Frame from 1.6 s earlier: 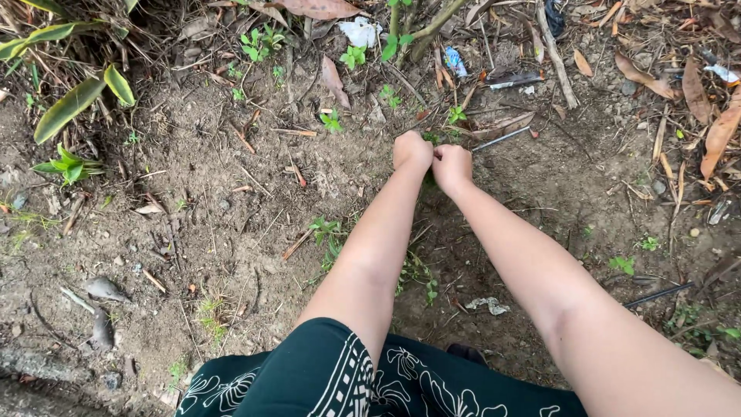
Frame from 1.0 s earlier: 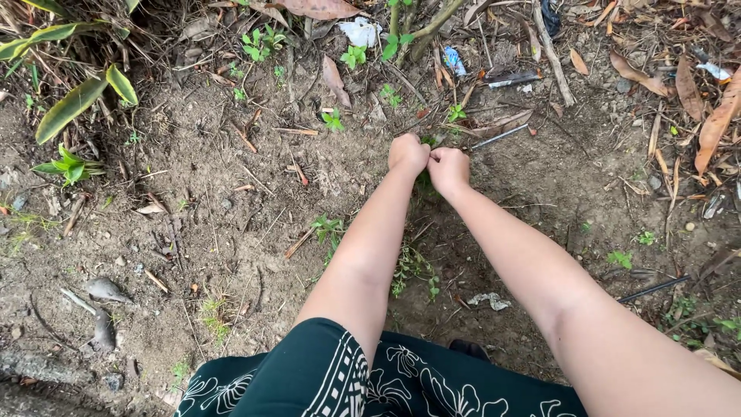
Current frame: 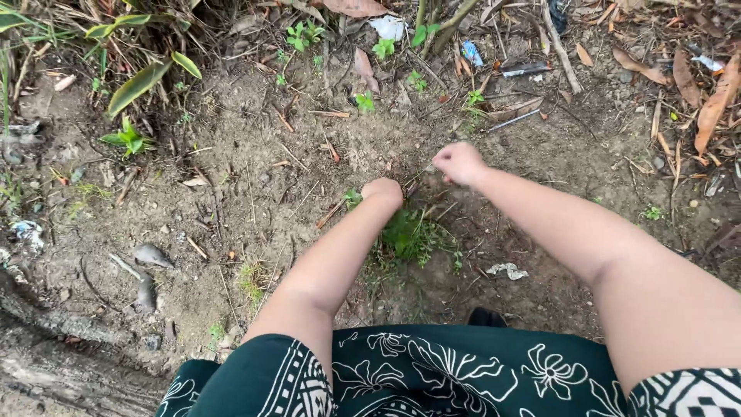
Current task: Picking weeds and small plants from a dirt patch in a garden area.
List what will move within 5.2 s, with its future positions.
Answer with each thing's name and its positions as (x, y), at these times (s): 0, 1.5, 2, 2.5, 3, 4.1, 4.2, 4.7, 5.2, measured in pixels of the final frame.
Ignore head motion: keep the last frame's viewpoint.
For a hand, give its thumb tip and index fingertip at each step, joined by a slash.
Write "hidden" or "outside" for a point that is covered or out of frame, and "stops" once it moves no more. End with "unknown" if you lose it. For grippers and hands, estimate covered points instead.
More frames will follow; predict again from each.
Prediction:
small pale green weed: (417, 81) (417, 81) (417, 81) (417, 81) (417, 81) (417, 81) (417, 81) (417, 81) (405, 63)
left hand: (391, 197)/(390, 195) (445, 123)/(446, 129) (424, 127)/(425, 131) (420, 124)/(421, 128) (398, 96)/(399, 101) (411, 105)/(413, 102) (409, 104)/(412, 101) (404, 126)/(403, 122) (413, 100)/(411, 101)
right hand: (434, 163)/(431, 163) (456, 125)/(457, 125) (466, 111)/(465, 108) (478, 107)/(480, 109) (470, 107)/(469, 107) (434, 144)/(434, 141) (431, 141)/(432, 137) (439, 139)/(440, 136) (439, 138)/(440, 135)

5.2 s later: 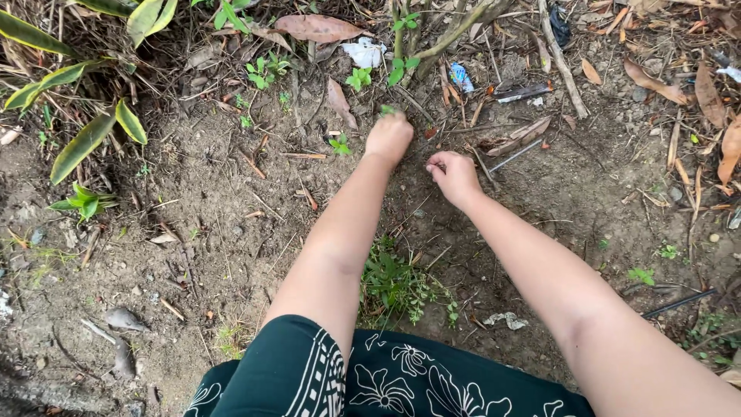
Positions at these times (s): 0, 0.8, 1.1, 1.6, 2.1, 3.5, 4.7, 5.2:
bunch of leafy weeds: (391, 281) (391, 281) (391, 281) (391, 281) (391, 281) (385, 290) (510, 140) (582, 44)
left hand: (401, 130)/(399, 130) (394, 150)/(395, 152) (380, 145)/(383, 146) (350, 140)/(350, 140) (350, 151)/(353, 152) (379, 267)/(371, 243) (471, 128)/(480, 118) (520, 58)/(560, 19)
right hand: (429, 168)/(430, 164) (426, 167)/(428, 164) (421, 171)/(421, 169) (421, 186)/(422, 184) (422, 184)/(423, 183) (416, 286)/(390, 259) (514, 146)/(515, 133) (590, 73)/(587, 60)

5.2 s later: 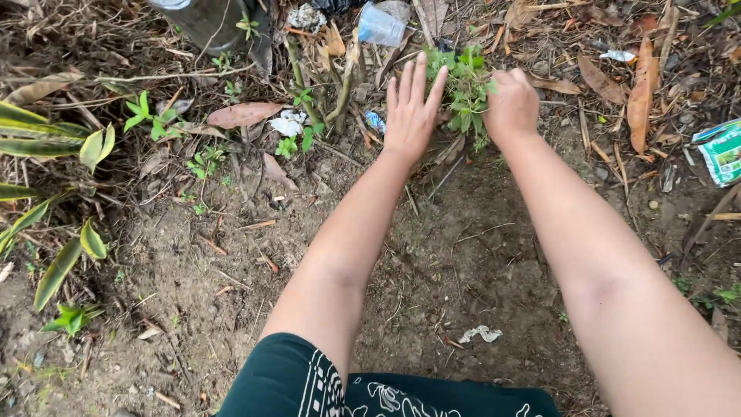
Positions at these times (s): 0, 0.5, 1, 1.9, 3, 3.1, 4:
left hand: (425, 105)/(444, 66) (406, 128)/(419, 93) (380, 219)/(381, 209) (390, 194)/(389, 186) (372, 195)/(376, 185) (384, 201)/(387, 192) (538, 227)/(540, 218)
right hand: (497, 100)/(489, 90) (491, 135)/(493, 96) (399, 233)/(402, 203) (406, 198)/(398, 178) (456, 149)/(446, 129) (469, 170)/(443, 124) (627, 238)/(623, 202)

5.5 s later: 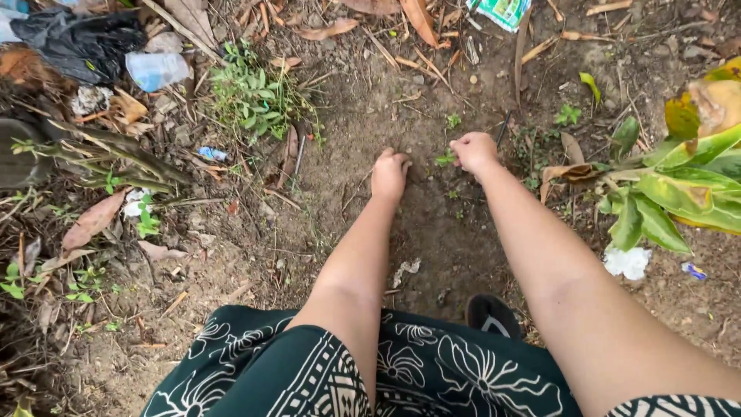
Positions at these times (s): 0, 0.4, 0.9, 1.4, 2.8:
light green feathery weed: (445, 159) (440, 174) (457, 169) (461, 171) hidden
left hand: (409, 164)/(407, 160) (409, 161)/(410, 157) (423, 129)/(422, 128) (449, 146)/(445, 155) (445, 127)/(440, 136)
right hand: (450, 143)/(454, 150) (440, 164)/(444, 171) (455, 161)/(452, 165) (450, 158)/(448, 162) (441, 141)/(440, 143)

